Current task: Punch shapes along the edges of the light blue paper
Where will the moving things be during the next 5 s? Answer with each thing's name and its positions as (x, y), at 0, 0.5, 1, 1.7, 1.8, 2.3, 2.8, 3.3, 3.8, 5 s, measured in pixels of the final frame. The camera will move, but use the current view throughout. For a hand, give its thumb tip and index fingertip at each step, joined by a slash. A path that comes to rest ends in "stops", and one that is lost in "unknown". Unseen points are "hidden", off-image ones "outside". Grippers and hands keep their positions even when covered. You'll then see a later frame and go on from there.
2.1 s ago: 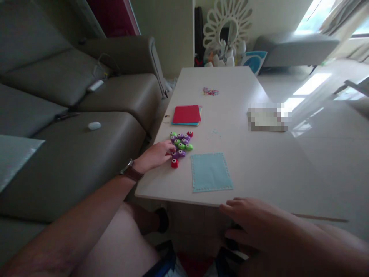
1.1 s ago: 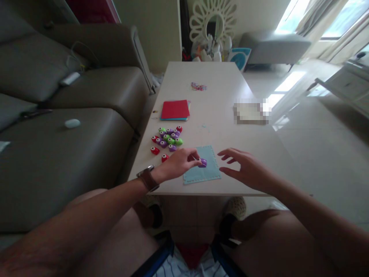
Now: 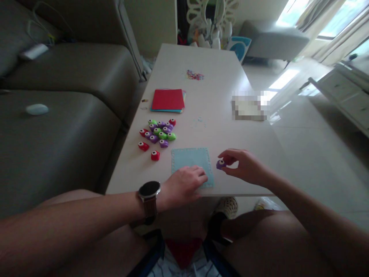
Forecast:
purple craft punch: (221, 164) (221, 168) (217, 173) (215, 179) (214, 178) (213, 179) (211, 178) (212, 178) (212, 178) (230, 163)
left hand: (200, 195)/(204, 185) (200, 189)/(200, 191) (203, 184)/(202, 188) (202, 188)/(203, 189) (202, 188)/(203, 189) (200, 188)/(203, 190) (199, 188)/(204, 189) (198, 186)/(211, 180) (198, 189)/(215, 178) (194, 188)/(203, 179)
right hand: (223, 168)/(219, 162) (222, 170)/(222, 169) (217, 176)/(220, 175) (216, 180)/(217, 179) (215, 180)/(215, 179) (212, 178)/(215, 179) (210, 177)/(210, 179) (211, 177)/(212, 178) (211, 178)/(213, 175) (226, 168)/(220, 168)

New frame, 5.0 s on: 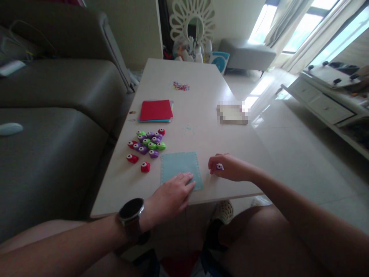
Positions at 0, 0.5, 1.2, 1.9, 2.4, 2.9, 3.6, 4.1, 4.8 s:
purple craft punch: (220, 167) (218, 169) (235, 151) hidden hidden hidden (249, 150) stops
purple craft punch: (153, 154) (153, 154) (153, 154) (153, 154) (155, 155) (154, 154) (192, 172) (208, 172) (211, 173)
left hand: (187, 196)/(196, 186) (185, 197)/(196, 186) (186, 189)/(196, 176) (155, 155)/(156, 154) (157, 155)/(155, 156) (155, 156)/(155, 155) (194, 179)/(194, 169) (198, 190)/(199, 175) (193, 184)/(193, 185)
right hand: (216, 172)/(211, 173) (212, 161)/(205, 151) (236, 155)/(232, 152) (235, 150)/(237, 149) (230, 153)/(231, 153) (217, 163)/(217, 162) (210, 176)/(206, 171) (210, 176)/(203, 175) (212, 178)/(212, 175)

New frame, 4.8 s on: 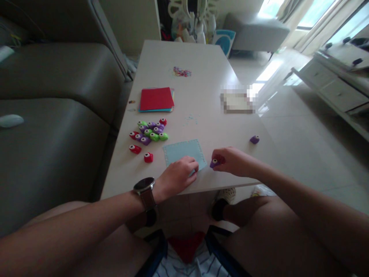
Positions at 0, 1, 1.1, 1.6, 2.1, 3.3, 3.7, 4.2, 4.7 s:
purple craft punch: (214, 162) (211, 164) (211, 165) (209, 168) (209, 168) (207, 168) (209, 167) (214, 157) (221, 156)
left hand: (196, 173)/(196, 175) (196, 175)/(196, 177) (196, 176)/(196, 177) (193, 176)/(197, 177) (193, 176)/(198, 178) (191, 177)/(207, 169) (191, 176)/(207, 168) (189, 178)/(199, 177) (190, 181)/(200, 177)
right hand: (215, 168)/(215, 165) (210, 168)/(211, 165) (212, 170)/(210, 166) (209, 168)/(212, 168) (207, 169)/(211, 168) (206, 169)/(208, 167) (206, 168)/(209, 165) (216, 160)/(215, 157) (222, 160)/(216, 157)

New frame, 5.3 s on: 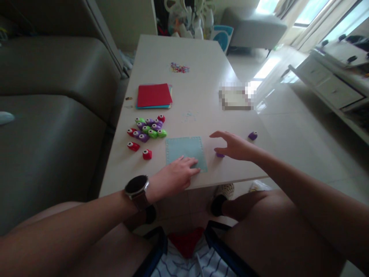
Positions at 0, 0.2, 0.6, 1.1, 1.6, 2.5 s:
purple craft punch: (220, 154) (220, 153) (239, 145) hidden hidden (250, 143)
light blue paper with punched edges: (186, 155) (185, 155) (185, 154) (185, 155) (191, 161) (195, 155)
left hand: (190, 177)/(199, 173) (189, 178)/(199, 174) (189, 179)/(199, 173) (190, 179)/(199, 172) (193, 186)/(202, 174) (200, 176)/(203, 173)
right hand: (216, 149)/(209, 137) (218, 154)/(215, 150) (242, 145)/(237, 147) (230, 144)/(230, 142) (218, 151)/(217, 151) (210, 158)/(211, 155)

